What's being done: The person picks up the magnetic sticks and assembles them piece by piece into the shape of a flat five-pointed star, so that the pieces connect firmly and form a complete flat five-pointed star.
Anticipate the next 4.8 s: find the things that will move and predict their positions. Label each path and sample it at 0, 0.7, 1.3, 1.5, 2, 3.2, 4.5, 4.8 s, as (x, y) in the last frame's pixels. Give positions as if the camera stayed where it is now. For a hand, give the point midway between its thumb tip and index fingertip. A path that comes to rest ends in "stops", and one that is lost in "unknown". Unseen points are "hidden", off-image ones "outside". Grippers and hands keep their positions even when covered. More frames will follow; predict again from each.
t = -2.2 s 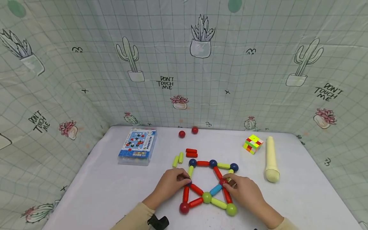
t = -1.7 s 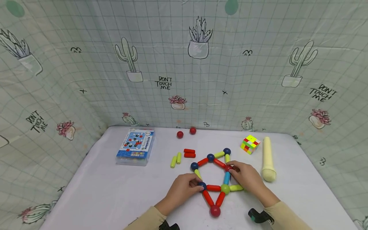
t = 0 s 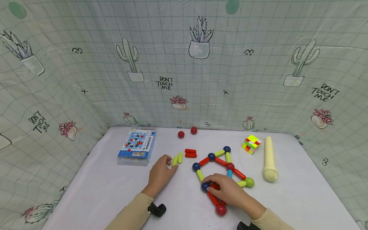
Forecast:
yellow-green magnetic stick: (175, 161) (172, 169) (179, 176) (186, 183) (195, 186) stops
left hand: (176, 163) (172, 169) (181, 175) (187, 181) (196, 185) (193, 179) (181, 164) (181, 164)

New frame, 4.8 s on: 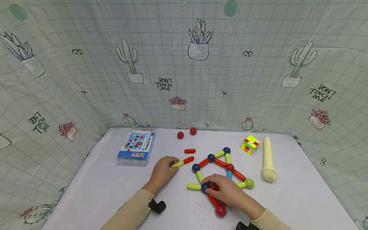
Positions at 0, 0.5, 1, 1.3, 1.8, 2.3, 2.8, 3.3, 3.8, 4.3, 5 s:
yellow-green magnetic stick: (178, 164) (179, 164) (179, 163) (178, 163) (178, 164) (178, 164) (186, 170) (187, 171) stops
left hand: (180, 165) (181, 163) (181, 163) (181, 163) (180, 163) (180, 164) (187, 169) (187, 171) (188, 173) (183, 158) (179, 136)
right hand: (204, 185) (200, 163) (192, 159) (192, 158) (194, 155) (197, 167) stops

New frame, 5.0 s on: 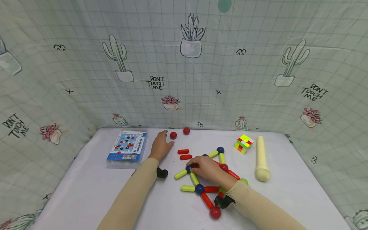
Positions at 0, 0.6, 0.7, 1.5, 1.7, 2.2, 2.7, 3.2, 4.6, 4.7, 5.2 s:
yellow-green magnetic stick: (188, 188) (188, 188) (188, 188) (188, 188) (188, 188) (188, 188) (188, 188) (188, 188) (186, 188) (187, 188) (205, 205)
yellow-green magnetic stick: (181, 174) (181, 174) (181, 174) (181, 174) (181, 174) (181, 174) (181, 174) (181, 174) (182, 177) (183, 177) (194, 197)
red magnetic ball: (173, 135) (173, 137) (173, 137) (171, 158) (169, 164) (169, 178) (171, 179) (172, 180) (175, 186) (175, 187) (193, 210)
left hand: (172, 136) (177, 137) (177, 137) (174, 156) (172, 162) (173, 175) (175, 177) (174, 178) (188, 167) (190, 167) (195, 183)
right hand: (190, 167) (190, 167) (190, 167) (191, 167) (191, 167) (191, 167) (191, 168) (196, 189) (197, 189) (197, 190) (214, 199)

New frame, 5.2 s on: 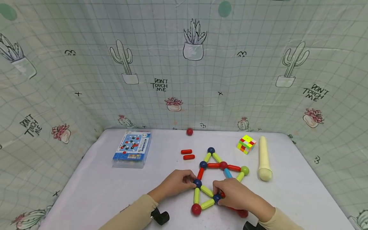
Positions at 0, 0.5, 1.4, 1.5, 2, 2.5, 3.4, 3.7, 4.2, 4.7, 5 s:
red magnetic stick: (189, 157) (189, 157) (189, 162) (189, 163) (192, 167) stops
red magnetic stick: (186, 151) (186, 151) (186, 151) (186, 151) (186, 151) (186, 151) (186, 154) (183, 158) (179, 173) (190, 180) (189, 180)
left hand: (198, 182) (197, 179) (190, 161) (190, 163) (193, 166) (194, 166) (187, 154) (184, 158) (180, 172) (191, 178) (189, 176)
right hand: (217, 198) (210, 173) (204, 165) stops

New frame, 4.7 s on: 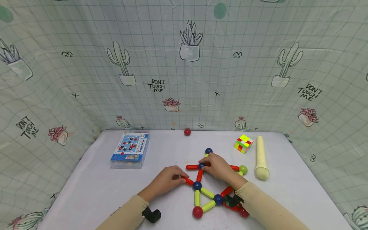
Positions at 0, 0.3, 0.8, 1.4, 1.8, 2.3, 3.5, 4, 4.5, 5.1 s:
red magnetic ball: (187, 132) (187, 132) (187, 132) (187, 132) (187, 132) (187, 132) (182, 138) (181, 146) (179, 155) (180, 165)
left hand: (188, 178) (187, 176) (187, 173) (183, 150) (183, 140) (184, 135) (186, 138) (184, 146) (183, 155) (184, 164)

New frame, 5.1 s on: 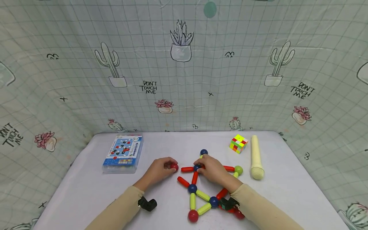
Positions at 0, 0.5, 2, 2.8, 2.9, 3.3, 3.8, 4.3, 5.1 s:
magnetic stick and ball star frame: (210, 183) (210, 183) (209, 182) (207, 182) (203, 180) (188, 173) stops
yellow-green magnetic stick: (204, 209) (204, 209) (204, 209) (200, 208) (194, 205) (178, 195) stops
yellow-green magnetic stick: (193, 201) (193, 201) (193, 201) (188, 200) (184, 198) (169, 189) stops
red magnetic stick: (187, 169) (187, 169) (187, 169) (185, 170) (181, 168) (169, 161) stops
red magnetic stick: (183, 181) (183, 181) (183, 181) (181, 179) (177, 177) (165, 170) stops
red magnetic ball: (193, 216) (193, 216) (193, 216) (188, 215) (182, 211) (166, 201) stops
red magnetic ball: (174, 167) (177, 171) (177, 173) (174, 171) (170, 169) (159, 163) (159, 163) stops
left hand: (179, 166) (180, 168) (180, 170) (177, 169) (174, 167) (162, 161) (173, 175) (174, 176) (175, 176)
right hand: (197, 167) (197, 167) (191, 188) (193, 187) (195, 185) (204, 177) stops

